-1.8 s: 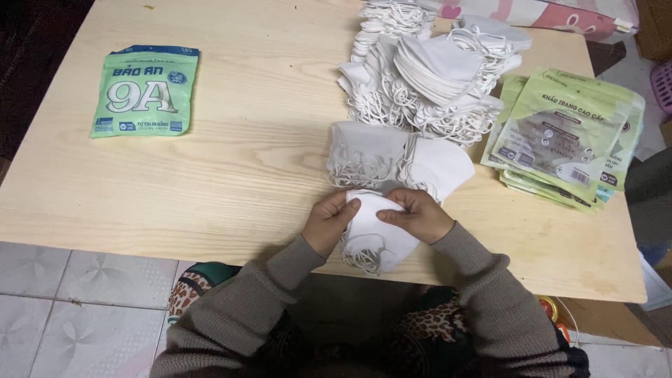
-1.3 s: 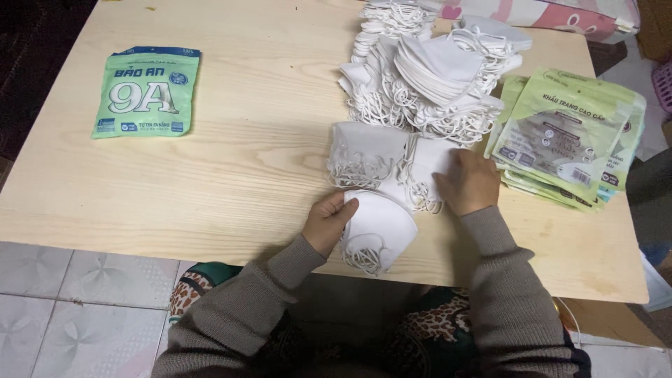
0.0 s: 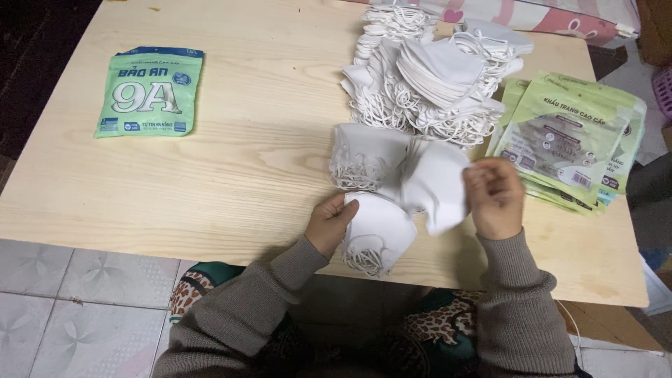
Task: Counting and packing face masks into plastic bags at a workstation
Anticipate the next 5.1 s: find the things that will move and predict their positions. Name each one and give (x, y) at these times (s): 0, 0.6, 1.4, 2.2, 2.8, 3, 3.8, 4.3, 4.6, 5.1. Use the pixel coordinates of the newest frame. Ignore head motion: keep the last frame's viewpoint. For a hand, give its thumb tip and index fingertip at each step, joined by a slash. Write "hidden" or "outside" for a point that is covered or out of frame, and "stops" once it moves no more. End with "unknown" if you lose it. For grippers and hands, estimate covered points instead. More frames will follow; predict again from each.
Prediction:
white face mask: (437, 189) (382, 227) (385, 231) hidden hidden hidden hidden hidden hidden hidden
white face mask: hidden (439, 168) (431, 174) (388, 230) (386, 230) (387, 230) hidden hidden hidden hidden
white face mask: hidden hidden hidden (434, 171) (434, 171) (429, 176) (392, 226) (389, 227) stops
white face mask: hidden hidden hidden hidden hidden hidden (434, 168) (434, 168) (430, 172) (436, 186)
left hand: (355, 198)/(362, 195) (358, 200)/(364, 198) (360, 214)/(372, 207) (363, 203)/(368, 202) (361, 209)/(366, 205) (363, 208)/(369, 203) (356, 199)/(366, 194) stops
right hand: (470, 169)/(469, 164) (394, 202)/(395, 198) (443, 172)/(450, 168) (395, 211)/(397, 202) (436, 181)/(447, 169) (446, 171)/(451, 169) (404, 203)/(404, 197) (445, 171)/(453, 160) (440, 177)/(454, 161) (468, 168)/(475, 163)

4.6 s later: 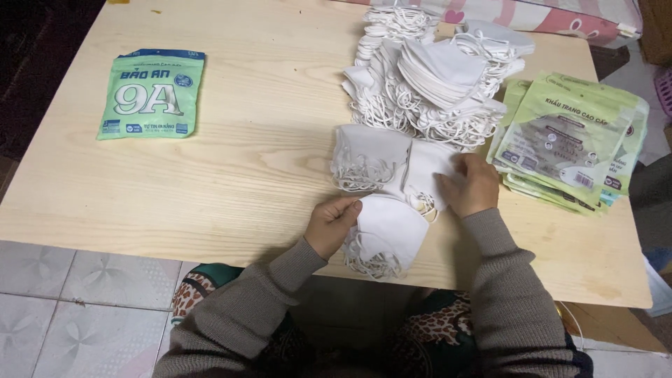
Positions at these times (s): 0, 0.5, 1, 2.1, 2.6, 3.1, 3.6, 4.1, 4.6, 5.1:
white face mask: (430, 173) (436, 186) (394, 229) (392, 229) hidden hidden hidden hidden hidden hidden
white face mask: hidden hidden (438, 166) (435, 173) (399, 229) (395, 231) (393, 232) hidden hidden hidden
white face mask: hidden hidden hidden hidden (433, 168) (433, 168) (428, 175) (408, 219) (393, 230) (392, 230)
right hand: (440, 178)/(454, 162) (468, 168)/(475, 164) (404, 205)/(405, 201) (462, 167)/(467, 164) (412, 204)/(413, 202) (445, 175)/(455, 164) (455, 170)/(460, 167) (428, 197)/(429, 191) (443, 173)/(458, 155) (460, 164)/(462, 160)

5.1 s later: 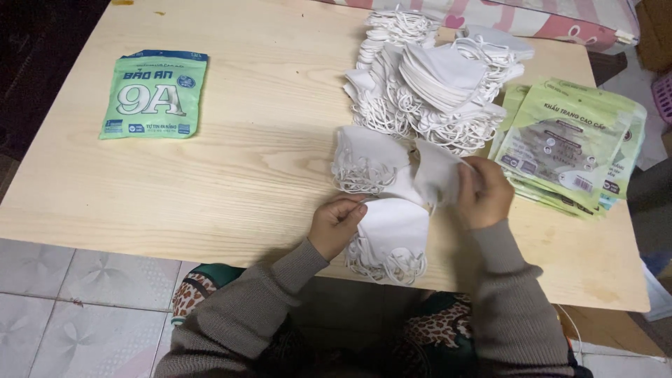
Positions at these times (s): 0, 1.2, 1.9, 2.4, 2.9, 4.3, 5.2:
stack of white face masks: (387, 239) (392, 238) (392, 242) (395, 252) (398, 237) (447, 173) (452, 172)
white face mask: (437, 174) (394, 228) (396, 231) hidden hidden hidden hidden
white face mask: hidden (414, 183) (441, 188) (411, 208) (397, 214) hidden hidden
thin stack of white face masks: hidden hidden hidden hidden hidden (362, 190) (364, 223)
left hand: (363, 208)/(365, 210) (362, 214)/(365, 211) (367, 220)/(374, 214) (373, 215)/(373, 214) (362, 209)/(365, 212) (336, 193)/(336, 195) (349, 203)/(353, 183)
right hand: (461, 167)/(463, 163) (424, 181)/(432, 171) (453, 176)/(462, 169) (431, 191)/(435, 172) (410, 221)/(420, 179) (441, 183)/(470, 145) (414, 206)/(419, 198)

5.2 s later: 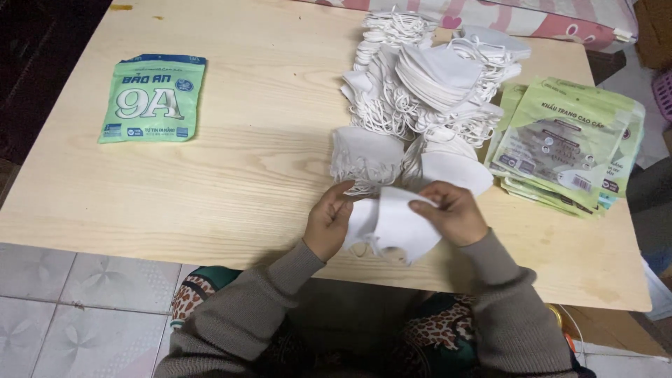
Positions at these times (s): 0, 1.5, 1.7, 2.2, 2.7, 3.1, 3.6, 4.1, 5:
thin stack of white face masks: (362, 224) (380, 230) (381, 230) (370, 225) (375, 232) (378, 231) (377, 229) (377, 229) (365, 227)
white face mask: (407, 223) (383, 229) (384, 229) (372, 224) hidden hidden hidden hidden hidden
white face mask: (457, 172) (457, 172) (444, 178) (431, 201) (386, 232) (383, 228) (381, 227) (381, 226) hidden
white face mask: hidden hidden hidden hidden (457, 176) (457, 176) (443, 180) (445, 183) (402, 227)
left hand: (347, 203)/(351, 184) (361, 206)/(370, 199) (362, 207)/(370, 201) (348, 201)/(359, 198) (352, 197)/(366, 198) (356, 203)/(368, 199) (350, 204)/(360, 202) (349, 205)/(359, 204) (346, 193)/(358, 189)
right hand: (412, 205)/(417, 197) (449, 175)/(466, 152) (453, 177)/(469, 155) (447, 185)/(454, 176) (390, 212)/(395, 206) (403, 194)/(411, 183) (456, 178)/(468, 166) (468, 178)/(477, 175) (406, 204)/(413, 197)

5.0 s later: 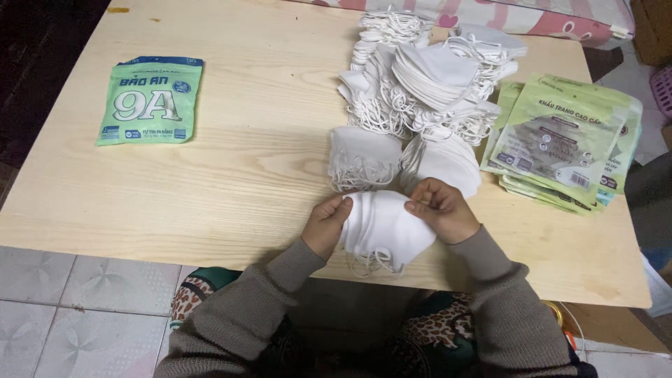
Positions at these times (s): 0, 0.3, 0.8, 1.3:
white face mask: (401, 227) (385, 228) (398, 227) (382, 232)
left hand: (345, 193)/(357, 189) (349, 192)/(363, 192) (350, 195)/(361, 192) (358, 206)/(369, 204)
right hand: (405, 204)/(412, 197) (391, 206)/(397, 198) (405, 203)/(410, 196) (386, 210)/(392, 207)

